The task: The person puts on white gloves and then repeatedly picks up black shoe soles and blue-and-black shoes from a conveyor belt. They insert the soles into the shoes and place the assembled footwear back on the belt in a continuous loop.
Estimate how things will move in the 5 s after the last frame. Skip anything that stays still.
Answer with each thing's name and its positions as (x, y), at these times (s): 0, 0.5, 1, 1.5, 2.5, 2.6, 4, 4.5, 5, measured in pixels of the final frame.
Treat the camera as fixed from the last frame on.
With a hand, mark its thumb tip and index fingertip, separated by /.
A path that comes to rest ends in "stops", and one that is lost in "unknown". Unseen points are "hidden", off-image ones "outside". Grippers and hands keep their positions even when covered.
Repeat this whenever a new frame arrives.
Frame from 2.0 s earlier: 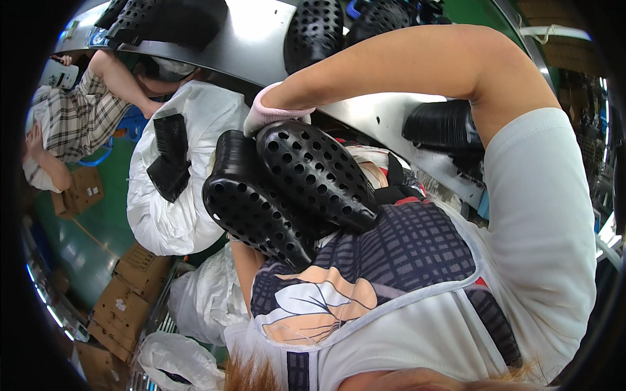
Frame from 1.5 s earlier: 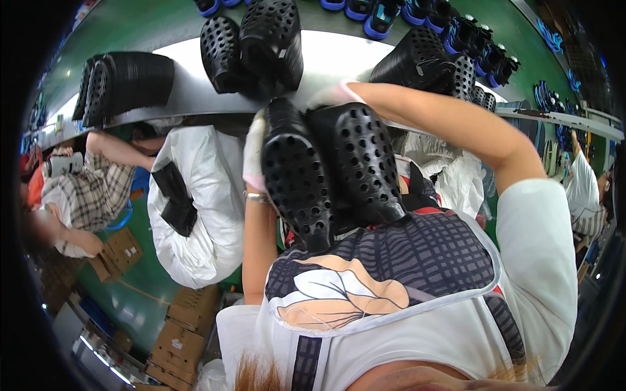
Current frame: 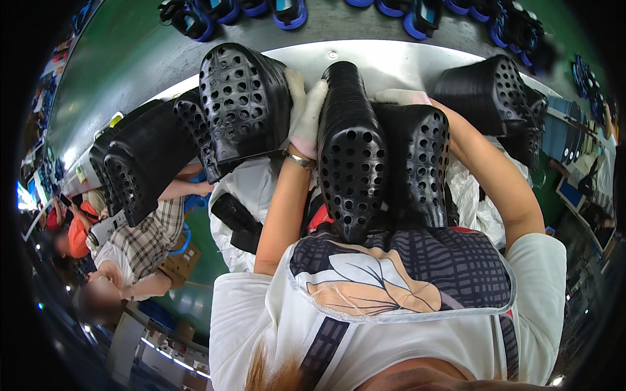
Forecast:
stack of black perforated shoe inserts: (350, 161) (329, 135) (357, 86) (362, 75) (398, 69) stops
stack of black perforated shoe inserts: (416, 164) (399, 126) (427, 110) (423, 76) (436, 71) (442, 73) (443, 83) stops
black and blue sneaker: (186, 18) (186, 18) (186, 18) (186, 18) (186, 18) (186, 18) (160, 30) outside outside
black and blue sneaker: hidden (204, 1) (204, 1) (204, 1) (204, 1) (204, 1) (188, 13) outside outside
black and blue sneaker: (289, 12) (289, 12) (289, 12) (289, 12) (289, 12) (289, 12) (289, 12) outside outside
black and blue sneaker: hidden hidden (410, 1) (410, 1) (410, 1) (410, 1) outside (460, 9) hidden
left hand: (321, 82)/(300, 70) (287, 84)/(302, 77) (306, 66)/(334, 61) (328, 68)/(364, 62) (462, 162)/(463, 100) (464, 169)/(468, 104) (194, 37)/(184, 34) (257, 1)/(247, 1) outside
right hand: (384, 114)/(367, 107) (374, 75)/(368, 81) (415, 44)/(406, 57) (456, 41)/(422, 33) (456, 80)/(446, 53) (462, 84)/(450, 55) (363, 19)/(366, 12) (441, 11)/(440, 3) (511, 35)/(510, 26)

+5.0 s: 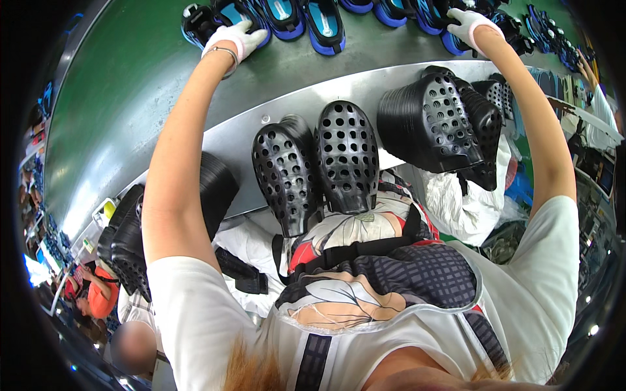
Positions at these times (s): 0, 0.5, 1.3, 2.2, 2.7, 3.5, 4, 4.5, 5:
black perforated shoe insert: hidden (332, 145) (321, 136) (190, 98) (229, 38) (233, 33) hidden hidden hidden
black and blue sneaker: (200, 25) (184, 51) stops
black and blue sneaker: (240, 18) (220, 19) (220, 19) (220, 19) (220, 19) (210, 35) (212, 33) (204, 36) (185, 65)
black and blue sneaker: (284, 16) outside outside outside outside outside outside outside (238, 15)
black and blue sneaker: (325, 25) (300, 38) (300, 38) (300, 38) (300, 38) (300, 38) (300, 38) (300, 38) (285, 22)
left hand: (262, 33)/(249, 24) (221, 79)/(211, 66) (223, 155)/(230, 135) (139, 125)/(175, 83) (206, 57)/(215, 51) (243, 56)/(238, 54) (249, 59)/(247, 56) (237, 57)/(235, 59) (259, 46)/(250, 39)
right hand: (452, 24)/(450, 12) (356, 59)/(356, 48) (342, 208)/(331, 179) (206, 164)/(208, 110) (215, 59)/(250, 44) (214, 41)/(236, 29) (215, 52)/(221, 45) (196, 50)/(206, 39) (302, 53)/(309, 41)

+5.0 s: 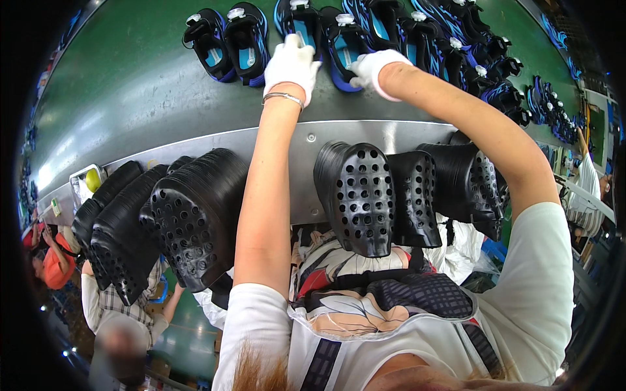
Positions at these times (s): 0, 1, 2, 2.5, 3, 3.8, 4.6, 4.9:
black perforated shoe insert: (365, 195) (328, 155) (320, 75) hidden hidden hidden hidden hidden
black and blue sneaker: (297, 23) (280, 47) (280, 47) (276, 41) (274, 47) (257, 61) (255, 53) (259, 58)
black and blue sneaker: (344, 49) (279, 60) stops
left hand: (322, 63)/(313, 53) (274, 146)/(267, 132) (307, 102)/(296, 85) (318, 81)/(305, 73) (313, 83)/(304, 76) (248, 70)/(233, 73) (252, 65)/(245, 74) (250, 62)/(242, 73)
right hand: (357, 84)/(362, 75) (361, 259)/(370, 236) (329, 92)/(355, 80) (280, 59)/(299, 55) (279, 60)/(286, 51) (351, 89)/(360, 83) (273, 54)/(274, 53) (242, 44)/(243, 40)

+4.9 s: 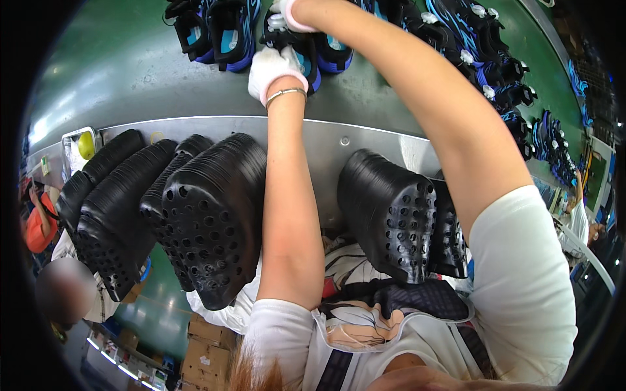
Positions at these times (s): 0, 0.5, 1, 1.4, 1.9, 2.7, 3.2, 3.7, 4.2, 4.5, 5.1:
black perforated shoe insert: hidden (448, 220) (428, 214) (431, 235) (326, 108) (331, 39) (306, 33) hidden hidden hidden hidden
black and blue sneaker: (293, 44) (268, 50) (246, 48) stops
black and blue sneaker: (335, 49) (335, 49) (335, 49) (335, 49) (335, 49) (292, 19) (288, 24) (282, 23) (272, 20) (270, 22) (263, 24)
left hand: (289, 46)/(274, 56) (267, 53)/(239, 44) (305, 129)/(286, 105) (324, 154)/(337, 108) (306, 83)/(329, 72) (330, 55)/(321, 50) (326, 64)/(317, 63) (314, 61)/(303, 54) (308, 64)/(301, 61) (304, 62)/(298, 58) (269, 40)/(254, 43)
right hand: (283, 26)/(283, 21) (444, 109)/(439, 97) (431, 261)/(443, 239) (459, 274)/(475, 266) (372, 153)/(386, 114) (346, 36)/(367, 42) (314, 31)/(343, 38) (299, 43)/(299, 36) (295, 40)/(286, 36) (283, 36)/(279, 29) (278, 36)/(281, 24)

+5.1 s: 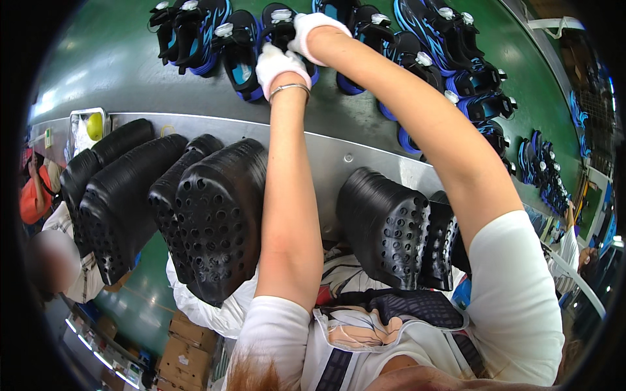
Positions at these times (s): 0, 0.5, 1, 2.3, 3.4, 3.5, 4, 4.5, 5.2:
black perforated shoe insert: hidden hidden hidden hidden hidden hidden hidden (394, 214) (368, 197)
black and blue sneaker: (284, 34) (272, 34) (267, 42) (235, 43) stops
black and blue sneaker: (334, 11) (334, 11) (334, 11) (334, 11) (334, 11) (334, 11) (302, 4) (326, 61) (301, 100)
black and blue sneaker: hidden hidden (363, 58) (349, 27) (349, 48) (371, 49) (357, 79) stops
black and blue sneaker: hidden hidden (407, 81) (407, 81) (397, 70) (416, 76) (382, 102) stops
left hand: (288, 51)/(274, 52) (279, 49)/(269, 53) (273, 40)/(247, 44) (353, 59)/(332, 52) (376, 86)/(350, 79) (394, 91)/(370, 85) (312, 38)/(296, 35) (331, 85)/(325, 71) (306, 133)/(294, 113)
right hand: (298, 48)/(301, 38) (292, 46)/(291, 38) (379, 42)/(374, 34) (463, 49)/(463, 48) (464, 116)/(466, 97) (472, 118)/(473, 102) (475, 94)/(472, 103) (478, 138)/(476, 125) (388, 263)/(399, 243)

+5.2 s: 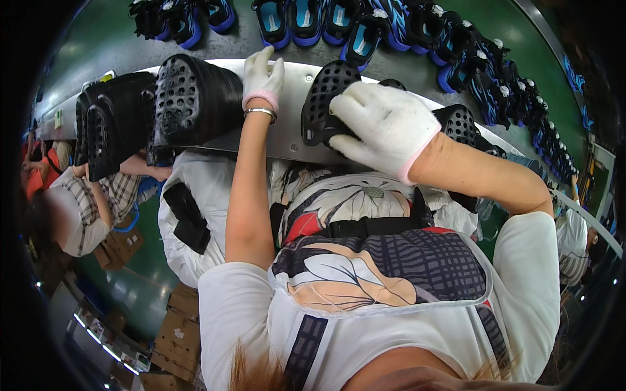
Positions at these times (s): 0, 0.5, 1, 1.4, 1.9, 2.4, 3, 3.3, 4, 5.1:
black perforated shoe insert: (330, 98) (340, 98) (347, 100) (291, 51) (292, 30) hidden hidden hidden hidden hidden
black and blue sneaker: (272, 22) (272, 22) (272, 22) (272, 22) (272, 22) (246, 4) (243, 11) (246, 4) (231, 15) (213, 7)
black and blue sneaker: (305, 21) (305, 21) (305, 21) (305, 21) (305, 21) (305, 21) (305, 21) (305, 21) (305, 21) outside
left hand: (280, 60)/(271, 48) (303, 86)/(312, 80) (289, 85)/(292, 77) (249, 21)/(291, 14) (267, 31)/(259, 25) (280, 28)/(272, 26) (282, 29)/(275, 29) (270, 20)/(265, 23) (271, 39)/(265, 29) (252, 12)/(247, 12)
right hand: (342, 140)/(351, 116) (346, 131)/(362, 106) (368, 138)/(381, 107) (311, 72)/(313, 40) (289, 26)/(310, 22) (266, 11)/(271, 9) (251, 1)/(254, 1) outside (398, 158)/(408, 127) (412, 170)/(425, 148)

